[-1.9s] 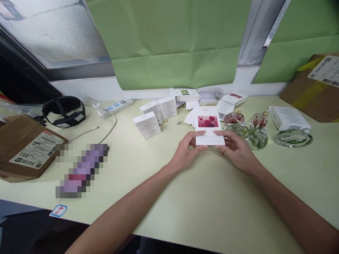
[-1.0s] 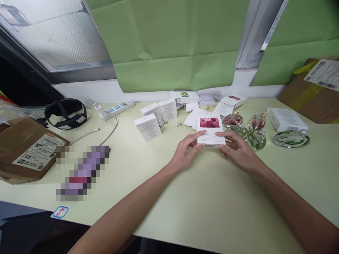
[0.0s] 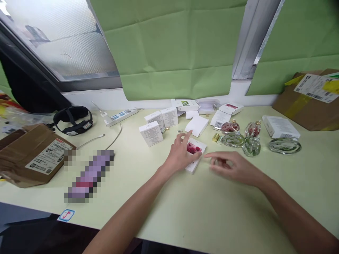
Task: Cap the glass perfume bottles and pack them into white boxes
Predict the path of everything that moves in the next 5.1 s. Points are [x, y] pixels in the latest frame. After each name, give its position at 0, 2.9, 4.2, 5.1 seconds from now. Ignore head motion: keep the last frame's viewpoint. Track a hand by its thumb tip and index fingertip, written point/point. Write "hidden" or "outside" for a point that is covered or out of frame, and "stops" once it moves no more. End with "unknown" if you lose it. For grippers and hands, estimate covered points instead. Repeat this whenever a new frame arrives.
white box with pink flower picture: [194, 153] [178, 150] stops
pink glass perfume bottle: [230, 128] [208, 154] [211, 155] hidden
gold spray nozzle: [167, 129] hidden [234, 141] [251, 148]
left hand: [203, 153]/[193, 132] [177, 136]/[178, 135] [207, 156]/[218, 144] [254, 154]/[248, 148]
right hand: [212, 167]/[203, 158] [204, 159]/[207, 142] [235, 139]/[228, 137] [246, 145]/[240, 147]

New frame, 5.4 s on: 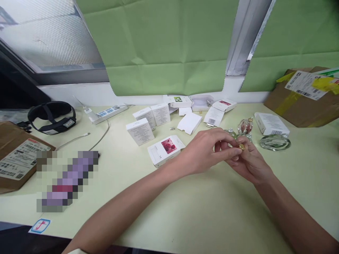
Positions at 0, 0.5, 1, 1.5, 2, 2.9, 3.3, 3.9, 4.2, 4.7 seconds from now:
gold spray nozzle: [242, 147] [234, 150] [218, 146] [208, 151] stops
left hand: [243, 151]/[240, 151] [237, 153]/[236, 150] [203, 161]/[196, 156] [205, 162]/[199, 156] [203, 141]/[205, 142] [200, 160]/[210, 147] [198, 159]/[210, 149] [194, 150]/[202, 131] [193, 134]/[197, 128] [200, 143]/[203, 140]
right hand: [239, 146]/[233, 145] [234, 150]/[234, 148] [217, 147]/[218, 145] [207, 151]/[208, 148] [209, 163]/[214, 142] [211, 158]/[206, 152] [212, 157]/[205, 153] [209, 160]/[203, 149] [206, 163]/[206, 141] [204, 160]/[204, 140]

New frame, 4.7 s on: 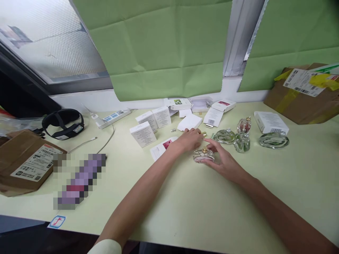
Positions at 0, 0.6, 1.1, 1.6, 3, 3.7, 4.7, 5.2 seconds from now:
white box with pink flower picture: [163, 149] [163, 149] [163, 149] [163, 149] [163, 149] [163, 149] [177, 152] [179, 144]
pink glass perfume bottle: [203, 156] [203, 155] [203, 154] [203, 156] [210, 145] stops
gold bottle cap: [204, 135] [194, 135] [203, 143] hidden [212, 137] hidden hidden hidden
white cardboard box liner: [190, 123] [190, 123] [190, 123] [190, 123] [190, 123] [190, 137] [201, 119] [180, 115]
left hand: [200, 143]/[203, 140] [195, 137]/[197, 136] [207, 140]/[204, 141] [210, 147]/[206, 151] [190, 133]/[183, 120] [181, 141]/[183, 117] [177, 155]/[176, 126] [175, 146]/[173, 133]
right hand: [203, 160]/[203, 140] [206, 159]/[207, 137] [206, 159]/[206, 137] [208, 159]/[202, 142] [212, 145]/[215, 130] [201, 162]/[209, 137] [196, 138]/[194, 124] [185, 126]/[183, 116]

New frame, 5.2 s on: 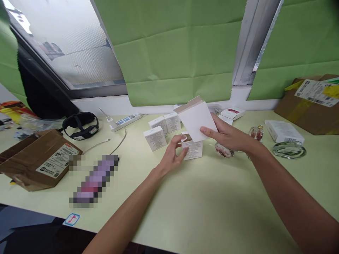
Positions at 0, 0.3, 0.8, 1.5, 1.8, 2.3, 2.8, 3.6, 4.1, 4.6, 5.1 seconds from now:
white box with pink flower picture: [192, 147] [195, 151] [196, 152] [196, 152] [196, 153] [196, 153] [196, 152] [195, 153] [195, 154] [197, 152] [198, 152]
white cardboard box liner: [197, 120] [195, 117] [194, 128] [189, 130] [189, 133] [188, 133] [190, 130] [193, 129] [196, 132] [196, 135] [198, 138]
right hand: [201, 131]/[197, 121] [200, 127]/[196, 118] [201, 136]/[197, 129] [197, 137]/[195, 131] [200, 139]/[199, 142] [199, 140]/[203, 144] [199, 134]/[194, 132] [202, 137]/[200, 135] [203, 141]/[199, 136] [202, 135]/[201, 130] [204, 138]/[200, 132]

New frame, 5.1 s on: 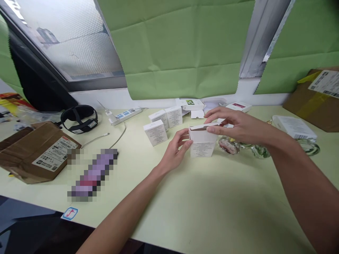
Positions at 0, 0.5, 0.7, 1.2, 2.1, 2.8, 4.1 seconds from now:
white box with pink flower picture: [202, 147] [201, 150] [201, 150] [201, 150] [197, 152] [196, 153] [200, 151]
white cardboard box liner: [203, 133] [201, 136] [201, 137] [200, 138] [197, 142] [196, 142] [200, 142]
right hand: [209, 133]/[204, 127] [206, 135]/[204, 138] [205, 137]/[205, 141] [202, 139]/[205, 144] [203, 139]/[204, 146] [202, 139]/[205, 147] [199, 141]/[213, 147]

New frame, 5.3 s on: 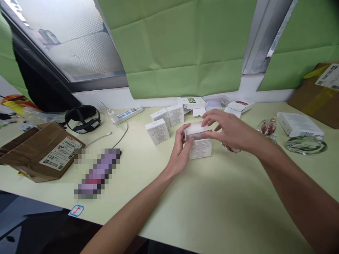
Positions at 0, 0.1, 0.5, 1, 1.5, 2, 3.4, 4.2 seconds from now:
white box with pink flower picture: [199, 145] [199, 144] [199, 144] [192, 138] [192, 145] [193, 147] [196, 141] [194, 142]
left hand: [192, 139]/[191, 126] [194, 140]/[190, 126] [195, 142]/[199, 140] [182, 131]/[183, 131] [185, 133]/[188, 134] [190, 138]/[193, 139] [192, 142]/[195, 143] [189, 138]/[189, 128]
right hand: [202, 134]/[204, 130] [207, 129]/[208, 125] [206, 132]/[203, 122] [209, 141]/[202, 121] [202, 151]/[187, 129] [200, 148]/[189, 133] [201, 128]/[200, 132] unknown

